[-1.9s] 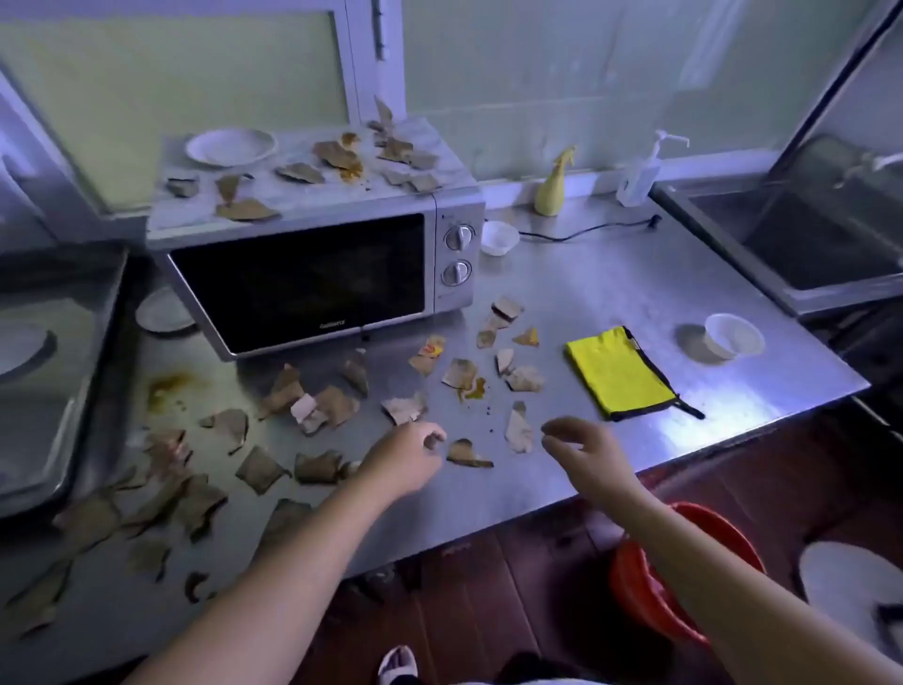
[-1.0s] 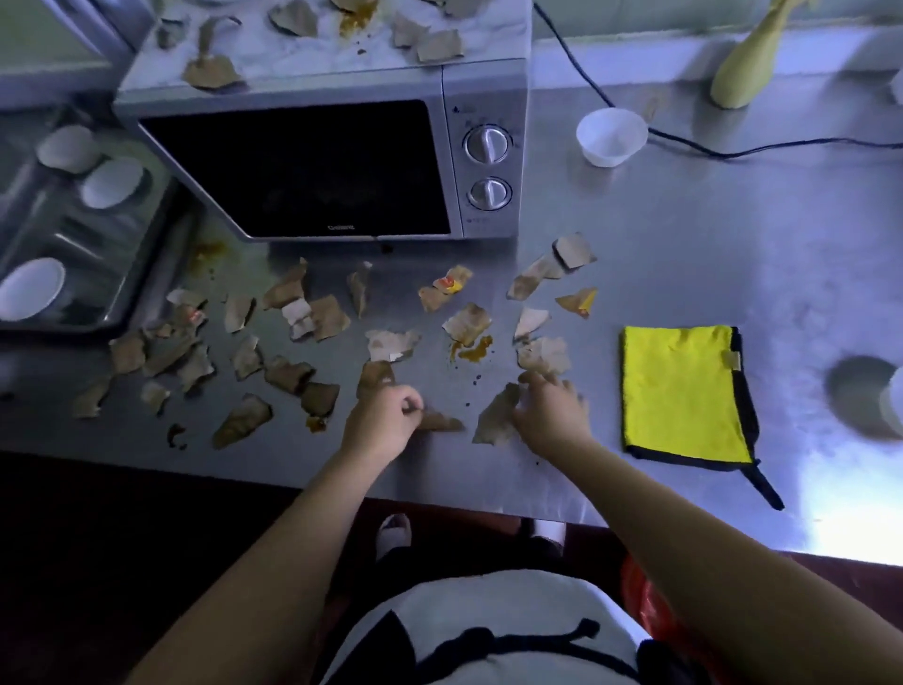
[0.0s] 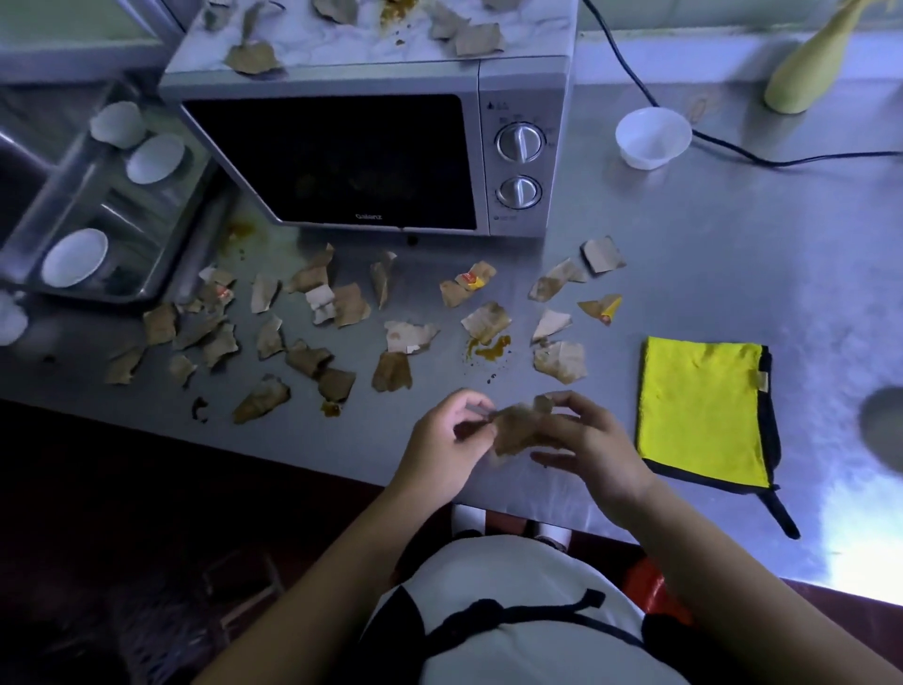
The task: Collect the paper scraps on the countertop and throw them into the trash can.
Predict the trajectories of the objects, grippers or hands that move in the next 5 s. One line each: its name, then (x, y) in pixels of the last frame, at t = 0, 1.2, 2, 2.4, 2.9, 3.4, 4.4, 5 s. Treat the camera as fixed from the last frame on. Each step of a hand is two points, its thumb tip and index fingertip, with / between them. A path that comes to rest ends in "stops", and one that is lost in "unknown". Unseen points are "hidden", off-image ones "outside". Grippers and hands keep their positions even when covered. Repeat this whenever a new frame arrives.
brown paper scrap bunch: (516, 428) (342, 448) (176, 436) (185, 413) (107, 376) (23, 379) (74, 430) (23, 362)
brown paper scrap: (336, 384) (310, 390) hidden hidden hidden hidden hidden hidden
brown paper scrap: (124, 366) (124, 366) (124, 366) (124, 366) (142, 362) hidden hidden hidden
left hand: (494, 428)/(495, 416) (304, 374)/(314, 375) (147, 418)/(154, 410) (84, 409)/(90, 394) (118, 357)/(124, 346) (34, 379)/(23, 368) (135, 321)/(152, 325) (35, 349)/(27, 340)
right hand: (528, 421)/(532, 413) (346, 452)/(353, 448) (185, 435)/(184, 403) (195, 408)/(189, 395) (124, 372)/(118, 361) (32, 385)/outside (86, 438)/(80, 421) (24, 366)/(23, 363)

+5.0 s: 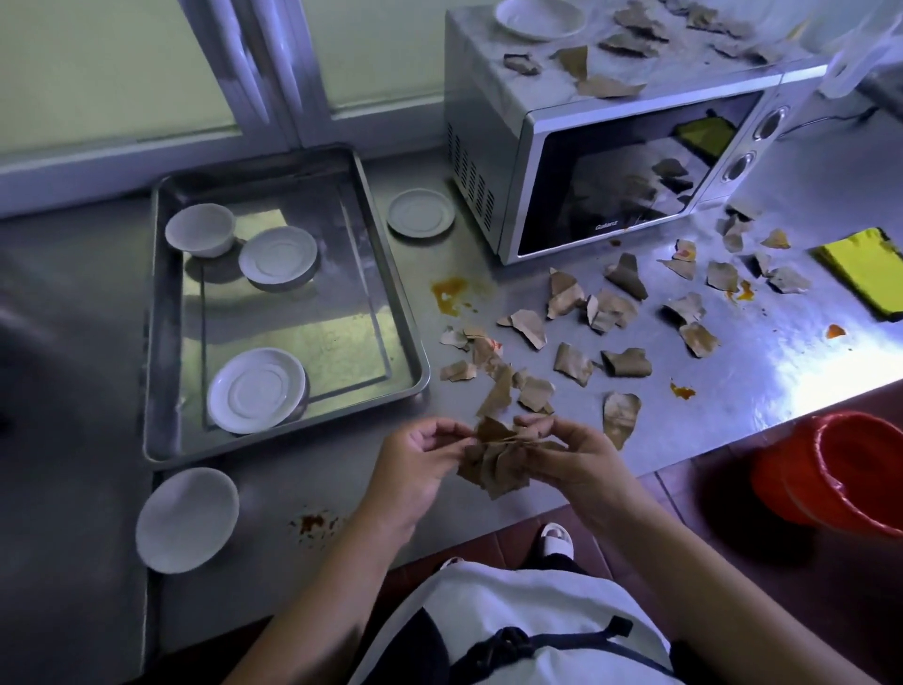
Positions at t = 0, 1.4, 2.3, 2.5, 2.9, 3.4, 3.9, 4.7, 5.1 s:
brown paper scrap bunch: (504, 458) (658, 433) (720, 427) (749, 426) (798, 435) (807, 441) (765, 437) (779, 452) (789, 481)
brown paper scrap: (497, 393) (568, 393) hidden hidden hidden hidden hidden hidden hidden
small brown paper scrap: hidden hidden (514, 436) (537, 439) hidden hidden hidden hidden hidden
brown paper scrap: (535, 391) (535, 391) (535, 391) (535, 391) (535, 391) (547, 405) hidden hidden hidden
left hand: (476, 447)/(477, 435) (551, 411)/(562, 400) (518, 437)/(504, 422) (527, 432)/(531, 429) (536, 386)/(538, 368) (543, 397)/(544, 384) (718, 440)/(723, 412) (635, 422)/(608, 392) (625, 422)/(633, 411)
right hand: (516, 457)/(529, 448) (680, 430)/(659, 416) (732, 413)/(714, 398) (759, 417)/(761, 407) (810, 429)/(809, 415) (815, 434)/(816, 420) (798, 429)/(797, 410) (789, 449)/(788, 433) (800, 480)/(803, 459)

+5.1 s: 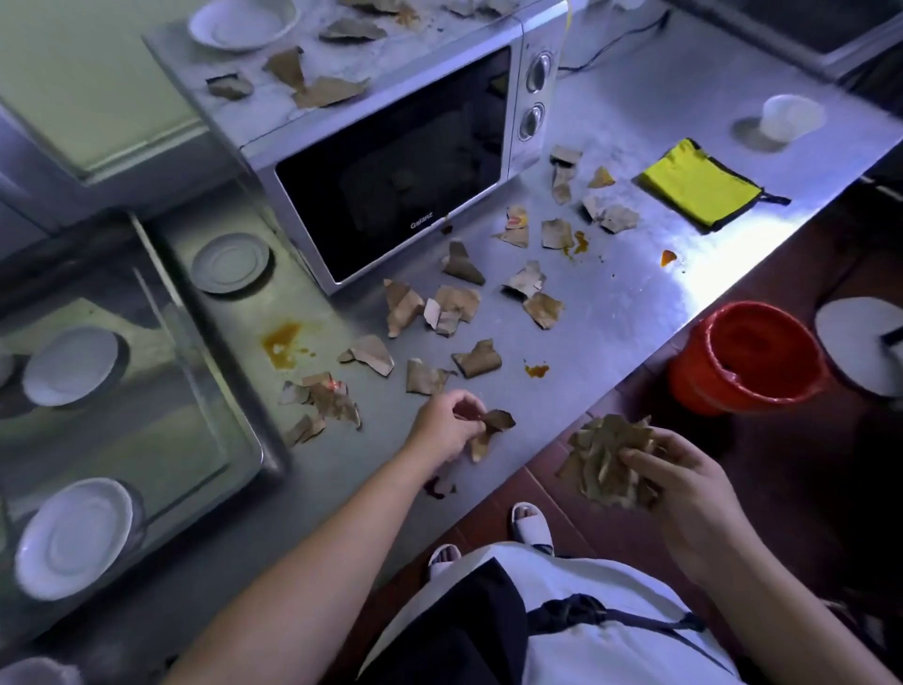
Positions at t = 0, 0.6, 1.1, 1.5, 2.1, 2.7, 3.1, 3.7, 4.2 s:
brown paper scrap bunch: (611, 460) (609, 542) (655, 511) (749, 418) (820, 339) (810, 244) (830, 218) (830, 205) (843, 207)
long brown paper scrap: (490, 429) (439, 397) (499, 366) (564, 328) (570, 310) (636, 239) (627, 226) (700, 220) hidden
left hand: (479, 429)/(481, 417) (427, 396)/(431, 390) (483, 366)/(490, 363) (551, 334)/(557, 314) (547, 298)/(554, 302) (619, 239)/(621, 232) (615, 218)/(605, 209) (678, 221)/(673, 215) (845, 195)/(849, 179)
right hand: (619, 456)/(618, 433) (625, 539)/(626, 516) (668, 508)/(663, 484) (768, 414)/(763, 396) (841, 330)/(841, 313) (827, 229)/(817, 223) (843, 206)/(838, 197) (853, 186)/(860, 178) (880, 185)/(885, 172)

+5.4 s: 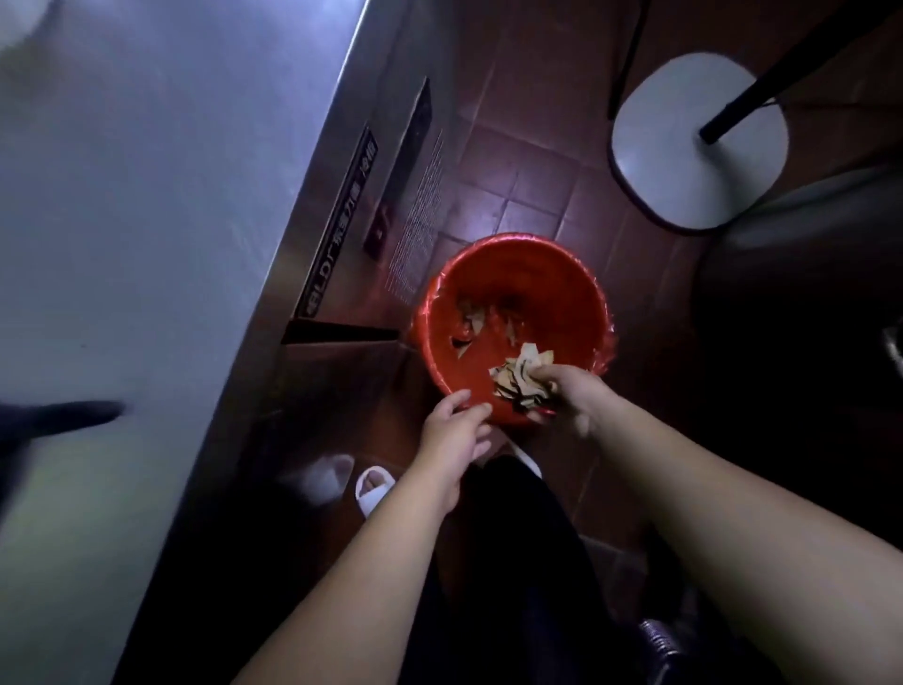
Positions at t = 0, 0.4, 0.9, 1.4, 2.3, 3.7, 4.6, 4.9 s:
brown paper scrap bunch: (523, 379) (489, 330) hidden hidden hidden hidden hidden hidden
left hand: (490, 407)/(477, 393) (461, 426)/(457, 405) (268, 662)/(271, 606) outside outside outside outside outside
right hand: (526, 376)/(522, 379) (553, 361)/(545, 366) (360, 564)/(318, 556) unknown

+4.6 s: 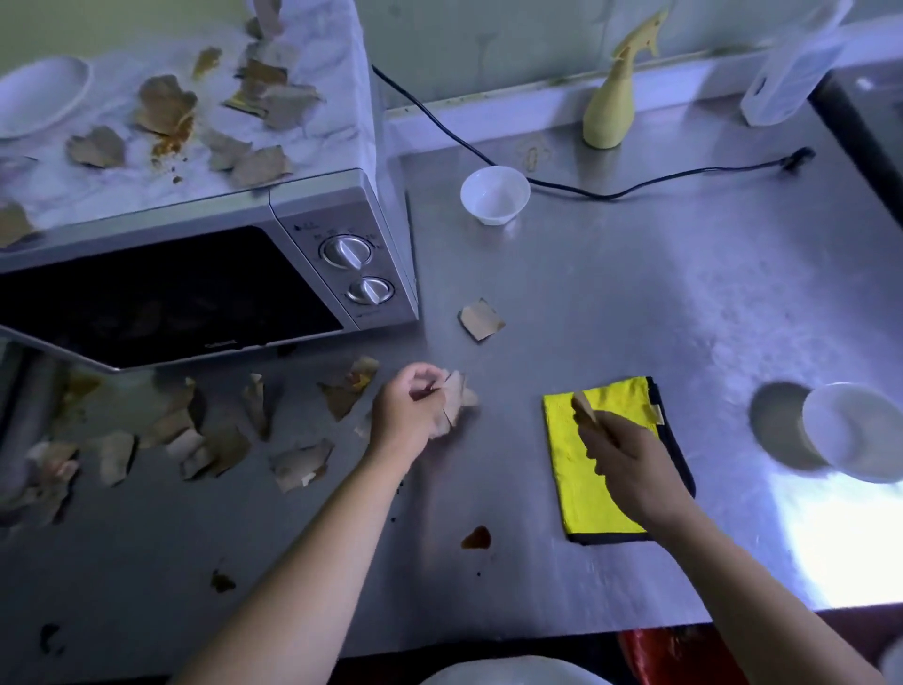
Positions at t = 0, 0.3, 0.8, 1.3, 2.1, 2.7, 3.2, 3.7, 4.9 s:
whitish paper scrap: (449, 403) (442, 456) (409, 480) (393, 489) (359, 576) (292, 590) (275, 493) (288, 498) hidden
stained paper scrap bunch: (583, 410) (493, 316) (484, 312) (475, 325) (447, 425) (376, 433) (353, 518) (317, 605) (291, 567)
left hand: (442, 393)/(443, 380) (433, 451)/(426, 428) (400, 478)/(394, 459) (385, 484)/(373, 466) (346, 575)/(336, 559) (284, 585)/(272, 571) (283, 484)/(282, 461) (284, 477)/(280, 480) (269, 542)/(284, 536)
right hand: (580, 424)/(584, 451) (493, 324)/(516, 342) (485, 312)/(487, 310) (474, 320)/(473, 313) (454, 415)/(451, 414) (380, 425)/(385, 420) (344, 528)/(361, 515) (297, 630)/(313, 596) (302, 564)/(302, 547)

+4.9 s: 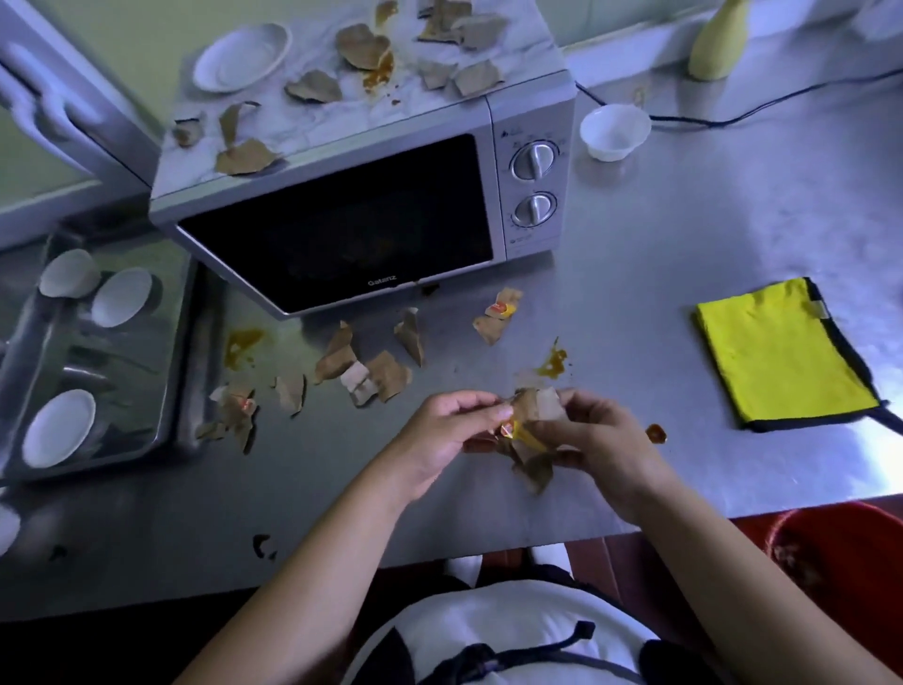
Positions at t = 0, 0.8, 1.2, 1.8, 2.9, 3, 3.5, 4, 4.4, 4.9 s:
stained paper scrap bunch: (531, 431) (625, 526) (628, 538) (597, 556) (382, 517) (357, 506) (300, 493) (349, 527) (376, 546) (374, 486)
paper scrap with red and yellow print: (497, 315) (500, 306) (493, 337) (493, 346) hidden hidden hidden hidden hidden hidden
pale brown paper scrap: (291, 393) (291, 393) (291, 393) (291, 393) (291, 393) (291, 393) (291, 393) (292, 393) (292, 393) (293, 437)
left hand: (509, 410)/(514, 409) (503, 303)/(501, 296) (484, 340)/(486, 317) (481, 340)/(489, 329) (365, 521)/(346, 511) (341, 506)/(322, 504) (291, 485)/(281, 483) (283, 412)/(283, 413) (280, 386)/(293, 373) (277, 446)/(276, 425)
right hand: (536, 432)/(535, 416) (625, 530)/(631, 507) (633, 541)/(642, 524) (599, 561)/(613, 536) (397, 513)/(399, 494) (381, 502)/(374, 483) (305, 510)/(299, 481) (331, 536)/(367, 496) (367, 555)/(386, 520) (377, 493)/(382, 475)

